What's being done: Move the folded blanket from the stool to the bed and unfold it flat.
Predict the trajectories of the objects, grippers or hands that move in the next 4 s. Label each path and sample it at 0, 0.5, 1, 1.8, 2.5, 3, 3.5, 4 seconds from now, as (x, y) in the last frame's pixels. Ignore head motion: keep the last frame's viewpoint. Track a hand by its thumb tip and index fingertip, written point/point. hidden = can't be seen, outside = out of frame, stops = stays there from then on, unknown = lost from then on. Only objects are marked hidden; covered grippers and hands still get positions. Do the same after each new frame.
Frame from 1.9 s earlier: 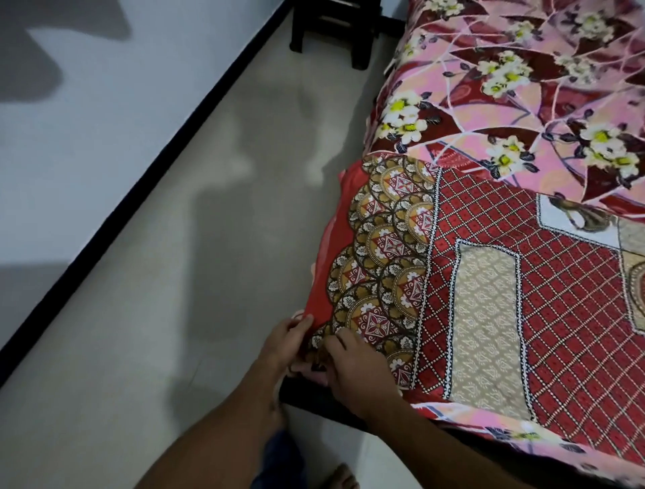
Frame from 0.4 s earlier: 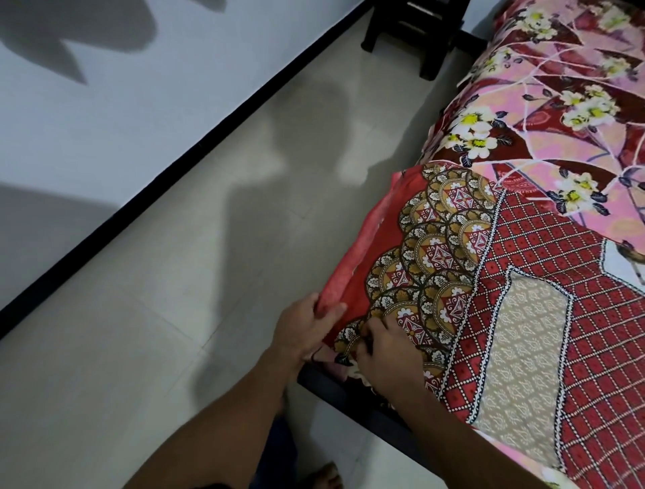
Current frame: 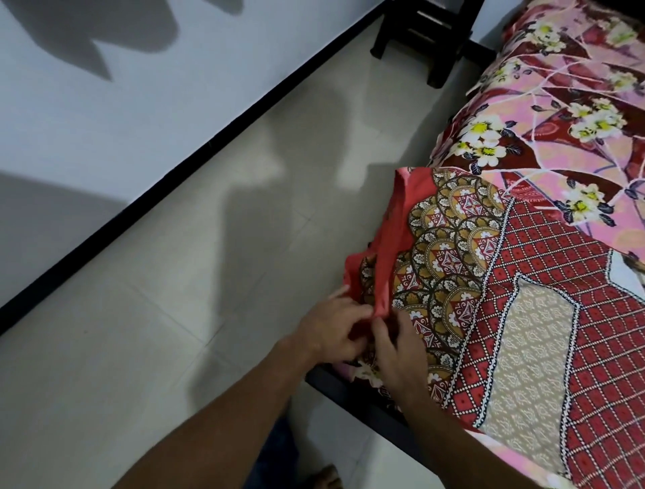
red patterned blanket: (529, 328) (525, 326) (532, 325) (536, 321) (526, 318) (514, 307) (519, 314) (524, 319)
left hand: (368, 336)/(376, 320) (369, 344)/(369, 322) (388, 341)/(371, 326) (362, 291)/(350, 293) (333, 313)/(326, 305) (346, 302)/(348, 305) (335, 293)/(348, 294) (351, 299)/(353, 304)
right hand: (374, 317)/(376, 315) (381, 300)/(377, 309) (429, 300)/(418, 301) (397, 306)/(394, 308) (370, 317)/(369, 302) (342, 287)/(378, 265) (357, 308)/(360, 312) (354, 311)/(355, 316)

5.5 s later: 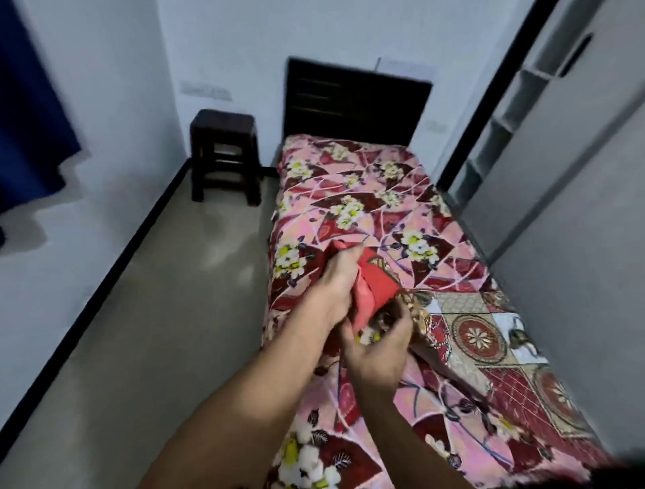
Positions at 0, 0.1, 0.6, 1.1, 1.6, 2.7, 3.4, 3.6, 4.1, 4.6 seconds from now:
red patterned blanket: (443, 333) (472, 330) (507, 269) (562, 289) (551, 294) (557, 321) (543, 287) (557, 253) outside outside
left hand: (366, 245)/(376, 263) (394, 231)/(407, 243) (493, 115)/(505, 129) (603, 137)/(552, 162) (544, 278)/(507, 233) (532, 238)/(515, 232) (484, 175)/(494, 178) (489, 154)/(489, 156) outside/(584, 103) outside/(601, 90)
right hand: (347, 315)/(392, 302) (376, 303)/(399, 296) (603, 222)/(596, 218) (637, 198)/(613, 209) (608, 193)/(586, 199) (594, 205)/(598, 223) (615, 237)/(608, 231) outside outside outside

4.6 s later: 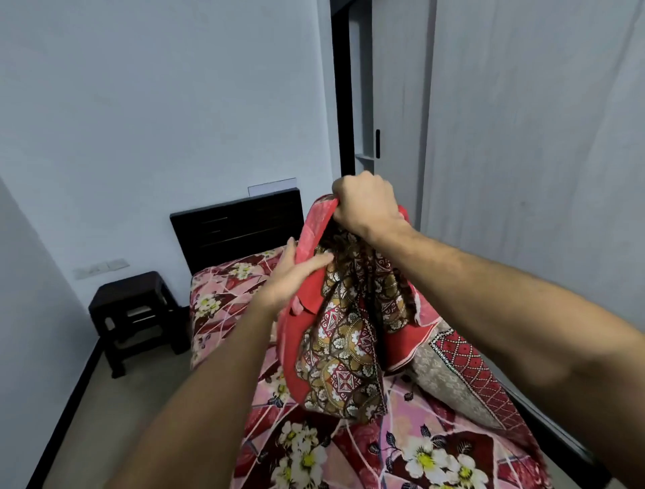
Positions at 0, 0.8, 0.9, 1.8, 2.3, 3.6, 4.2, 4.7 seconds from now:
red patterned blanket: (358, 328) (336, 217) (338, 257) (338, 392) (291, 195) (334, 388) (279, 168) (265, 217)
left hand: (334, 256)/(301, 238) (228, 102)/(205, 76) (271, 185)/(239, 152) (263, 353)/(249, 358) (180, 132)/(153, 99) (264, 377)/(272, 386) (166, 129)/(169, 95) (192, 221)/(188, 202)
right hand: (341, 201)/(343, 200) (394, 28)/(405, 16) (395, 76)/(401, 68) (380, 323)/(384, 318) (359, 86)/(347, 76) (401, 385)/(403, 385) (366, 120)/(358, 96) (365, 199)/(360, 187)

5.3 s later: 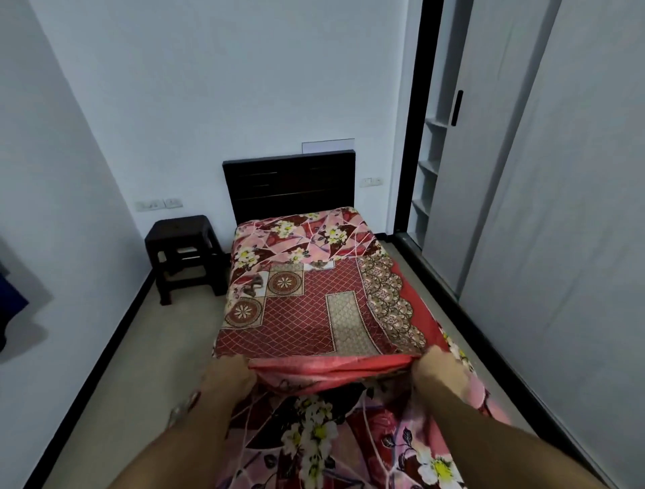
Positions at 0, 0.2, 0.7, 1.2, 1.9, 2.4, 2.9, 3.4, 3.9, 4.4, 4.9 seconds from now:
red patterned blanket: (328, 323) (320, 338) (322, 378) (335, 395) (351, 401) (359, 405) (368, 413) (372, 414) (377, 419) (370, 426) (337, 432)
left hand: (249, 365)/(241, 368) (251, 404)/(244, 402) outside (408, 488)/(401, 457) outside outside outside outside outside outside/(356, 488) (265, 487)/outside
right hand: (429, 363)/(430, 365) (425, 390)/(428, 396) outside/(422, 485) (417, 487)/(411, 453) (458, 424)/(469, 431) (549, 479)/(521, 471) outside/(545, 482) outside outside outside outside

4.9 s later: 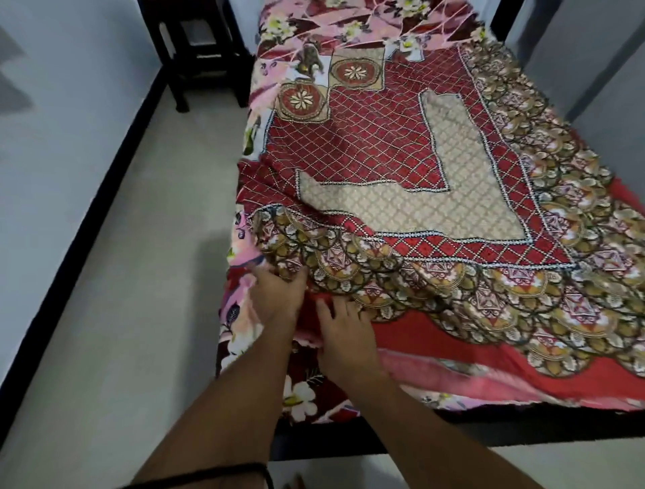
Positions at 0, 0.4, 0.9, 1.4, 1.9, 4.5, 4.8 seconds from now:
red patterned blanket: (413, 217) (396, 211) (380, 232) (352, 237) (363, 240) hidden (318, 52)
left hand: (306, 265)/(258, 267) (276, 262)/(282, 272) (249, 291)/(255, 295) (182, 317)/(171, 341) (191, 362)/(182, 368) unknown
right hand: (324, 353)/(322, 302) (305, 339)/(301, 323) (297, 378)/(294, 377) (269, 415)/(264, 392) (275, 453)/(278, 424) unknown

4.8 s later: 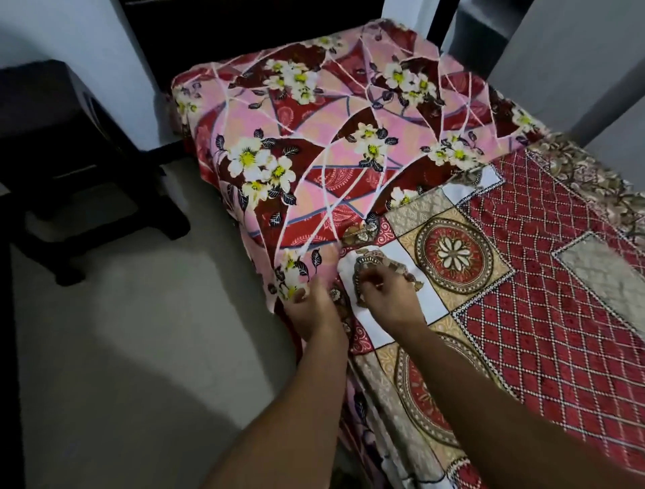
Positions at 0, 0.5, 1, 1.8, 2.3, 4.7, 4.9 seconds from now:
red patterned blanket: (539, 323) (537, 319) (540, 338) (588, 411) (557, 399) stops
left hand: (314, 277)/(305, 291) (322, 279)/(316, 297) (327, 259)/(310, 255) unknown
right hand: (364, 285)/(357, 279) (335, 384)/(353, 348) (326, 382)/(331, 363) (317, 387)/(311, 370) (455, 360)/(467, 338) outside outside

